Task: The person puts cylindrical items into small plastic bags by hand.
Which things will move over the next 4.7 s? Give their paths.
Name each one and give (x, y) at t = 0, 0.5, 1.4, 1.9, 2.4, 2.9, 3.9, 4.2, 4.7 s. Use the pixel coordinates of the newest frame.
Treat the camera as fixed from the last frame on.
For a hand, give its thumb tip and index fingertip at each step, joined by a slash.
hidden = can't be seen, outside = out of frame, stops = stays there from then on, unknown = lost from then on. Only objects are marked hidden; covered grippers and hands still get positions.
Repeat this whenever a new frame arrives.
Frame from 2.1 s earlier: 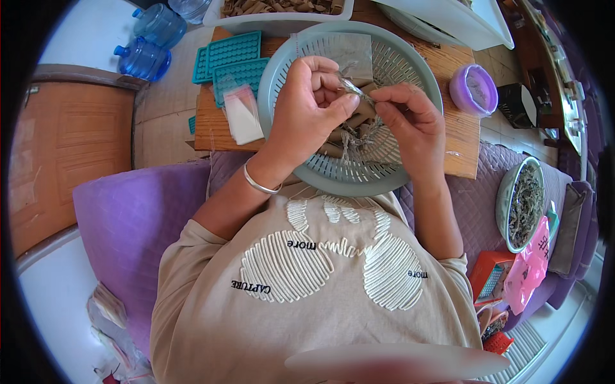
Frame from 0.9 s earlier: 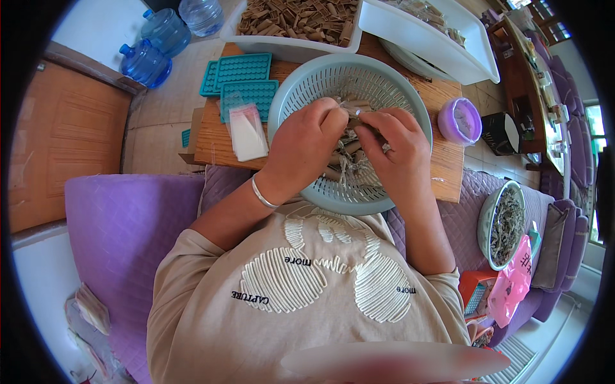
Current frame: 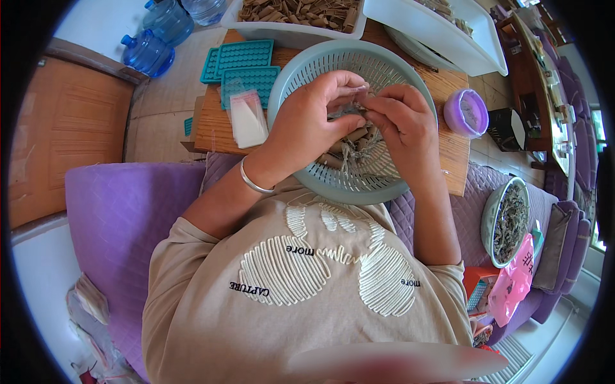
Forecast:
small clear plastic bag: (357, 109) (366, 119) (370, 120) (365, 126) (362, 152) (368, 141) (366, 135) (363, 134) (357, 131)
brown cylinder with tassel: (354, 111) (364, 119) (360, 117) (359, 123) (362, 150) (368, 137) (362, 135) (359, 132) (354, 127)
left hand: (362, 123)/(360, 86) (365, 135)/(366, 92) (376, 141)/(368, 81) (364, 139)/(368, 101) (365, 165)/(360, 110) (372, 153)/(360, 102) (360, 152)/(372, 118) (357, 149)/(364, 111) (356, 142)/(352, 95)
right hand: (372, 116)/(371, 103) (382, 113)/(391, 95) (399, 108)/(407, 95) (385, 116)/(386, 109) (443, 96)/(446, 95) (393, 134)/(397, 130) (380, 124)/(385, 124) (380, 118)/(382, 118) (385, 119)/(385, 115)

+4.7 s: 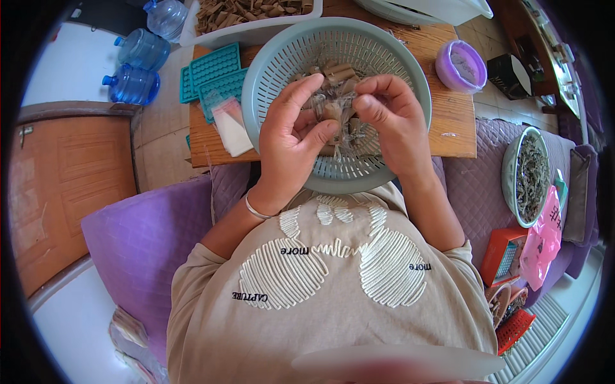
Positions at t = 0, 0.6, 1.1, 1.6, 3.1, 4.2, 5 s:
small clear plastic bag: (335, 115) (337, 123) (339, 130) outside hidden hidden hidden
brown cylinder with tassel: (331, 112) (337, 125) (343, 132) outside hidden hidden hidden
stack of clear bags with pink strips: (232, 129) (232, 129) (232, 129) (232, 129) (232, 129) (240, 126) (318, 113)
left hand: (338, 127)/(320, 79) (330, 112)/(314, 73) (320, 119)/(322, 120) (304, 84)/(315, 76) (193, 116)/(188, 108) (223, 126)/(222, 130) (288, 104)/(283, 84)
right hand: (361, 96)/(363, 91) (357, 110)/(363, 95) (371, 101)/(368, 94) outside (522, 336)/(413, 279) (494, 276)/(421, 126) (319, 114)/(323, 93)

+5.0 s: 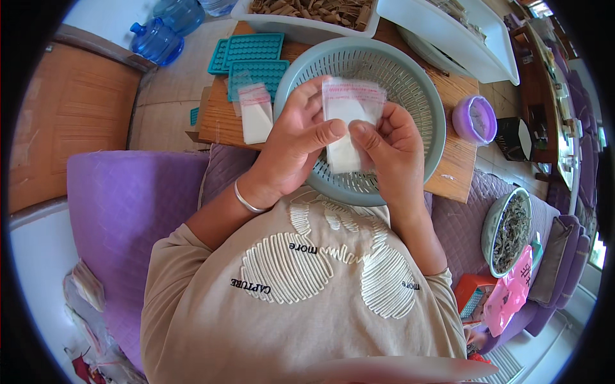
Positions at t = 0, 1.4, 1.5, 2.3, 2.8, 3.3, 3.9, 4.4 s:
stack of clear bags with pink strips: (350, 125) (337, 137) (337, 138) (281, 99) (300, 87) (332, 92) (343, 112) (338, 98)
small clear plastic bag: hidden (376, 127) (372, 128) (333, 86) (344, 55) (365, 58) (376, 73) (370, 71)
brown cylinder with tassel: hidden hidden hidden (373, 98) (432, 59) (427, 75) (436, 86) (434, 92)
left hand: (336, 107)/(332, 88) (347, 140)/(361, 123) (346, 142)/(361, 125) (312, 103)/(314, 99) (333, 84)/(327, 75) (369, 98)/(353, 74) (371, 97)/(371, 95) (377, 102)/(363, 87)
right hand: (356, 125)/(362, 108) (379, 144)/(402, 117) (379, 147)/(402, 119) (382, 98)/(378, 89) (431, 76)/(424, 60) (426, 87)/(412, 69) (435, 99)/(423, 74) (430, 106)/(425, 82)

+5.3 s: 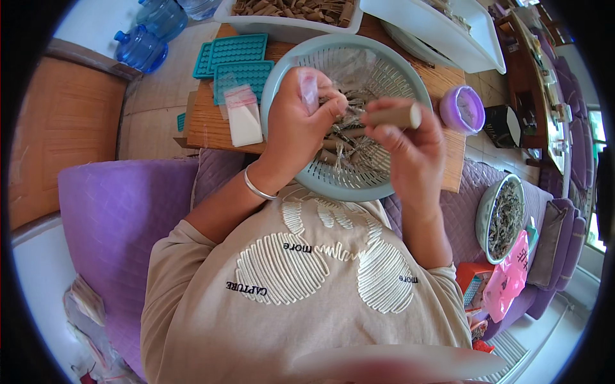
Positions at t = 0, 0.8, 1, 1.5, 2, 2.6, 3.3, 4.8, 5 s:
stack of clear bags with pink strips: (309, 94) (311, 105) (316, 105) (323, 87) (329, 89) (351, 120) (357, 116) (331, 104) (327, 100)
small clear plastic bag: (346, 67) (357, 81) (356, 80) (370, 70) (370, 86) (365, 102) (366, 107) (365, 127) (362, 127)
brown cylinder with tassel: (394, 116) (352, 121) (359, 118) (376, 118) (372, 121) (385, 92) (378, 111) (354, 121) (351, 115)
left hand: (345, 102)/(325, 85) (345, 119)/(330, 98) (348, 119)/(335, 97) (357, 95)/(345, 88) (357, 97)/(352, 101) (341, 126)/(345, 110) (352, 116)/(360, 92) (357, 124)/(362, 99) (355, 118)/(359, 97)
right hand: (379, 128)/(383, 105) (367, 123)/(359, 110) (364, 131)/(364, 111) (378, 131)/(390, 110) (378, 136)/(390, 119) (389, 112)/(395, 98) (383, 121)/(381, 102) (384, 106)/(389, 91) (386, 128)/(392, 113)

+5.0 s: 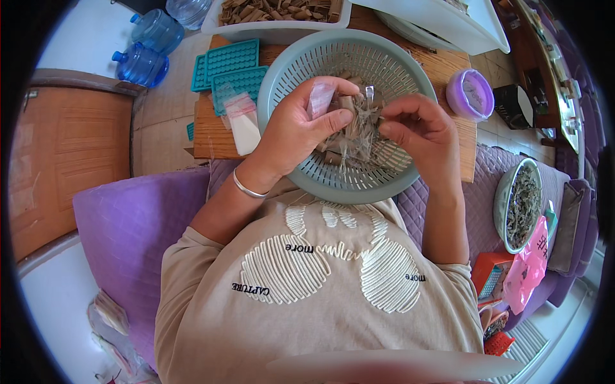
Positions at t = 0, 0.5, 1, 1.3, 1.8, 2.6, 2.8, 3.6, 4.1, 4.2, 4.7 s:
stack of clear bags with pink strips: (320, 102) (330, 112) (336, 119) (328, 117) (348, 131) (349, 137) (347, 146) (314, 113) (305, 143) (304, 140) (289, 90)
small clear plastic bag: (359, 127) (364, 127) (361, 135) (367, 131) (369, 136) (364, 139) (370, 165) (360, 140) (359, 147) (359, 141) (404, 44)
brown cylinder with tassel: (347, 115) (353, 125) (351, 144) (354, 141) hidden hidden hidden (355, 141) (359, 152) (359, 147) (403, 51)
left hand: (351, 118)/(353, 95) (356, 133)/(359, 103) (354, 137)/(356, 124) (357, 140)/(361, 101) (362, 157)/(366, 97) (364, 162)/(365, 100) (363, 170)/(364, 115) (345, 124)/(341, 117) (342, 138)/(338, 138) (342, 136)/(337, 136) (316, 82)/(327, 76)
right hand: (385, 125)/(390, 108) (375, 113)/(378, 94) (376, 114)/(376, 103) (390, 110)/(391, 100) (382, 111)/(381, 101) (379, 122)/(382, 114) (439, 97)/(444, 92) (377, 131)/(385, 118) (387, 123)/(391, 115) (388, 118)/(393, 114) (434, 31)/(438, 30)

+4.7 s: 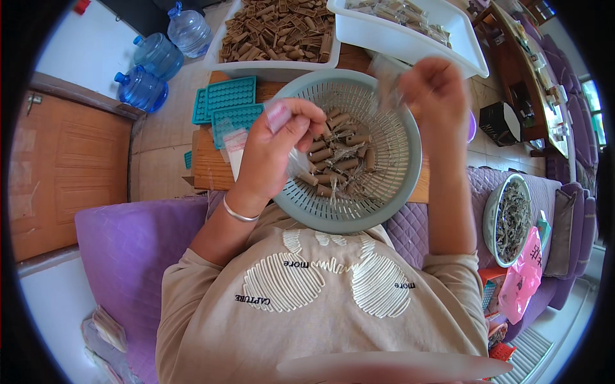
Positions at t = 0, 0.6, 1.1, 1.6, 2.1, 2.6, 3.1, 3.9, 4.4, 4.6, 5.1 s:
stack of clear bags with pink strips: (285, 132) (319, 160) (317, 168) (297, 160) (318, 159) (318, 155) (292, 141) (320, 155) (315, 154) (295, 148) (303, 144)
small clear plastic bag: hidden hidden hidden (353, 147) (345, 144) (341, 141) (328, 117) (348, 112) (337, 111) (323, 105) (345, 112)
brown cylinder with tassel: hidden hidden hidden hidden hidden hidden hidden (347, 162) (359, 151) (343, 145) (352, 152)
left hand: (309, 124)/(318, 119) (337, 149)/(343, 126) (330, 157)/(341, 131) (323, 160)/(327, 140) (323, 169)/(332, 149) (326, 165)/(327, 155) (321, 144)/(319, 131) (340, 133)/(343, 128) (343, 145)/(331, 123) (336, 148)/(314, 122) (347, 155)/(327, 124)
right hand: (414, 70)/(419, 69) (335, 157)/(334, 149) (340, 162)/(341, 157) (356, 162)/(364, 155) (355, 163)/(365, 136) (356, 160)/(365, 127) (381, 177)/(383, 168) (389, 159)/(392, 148) (399, 154)/(406, 152) (392, 157)/(389, 154) (367, 160)/(366, 145)

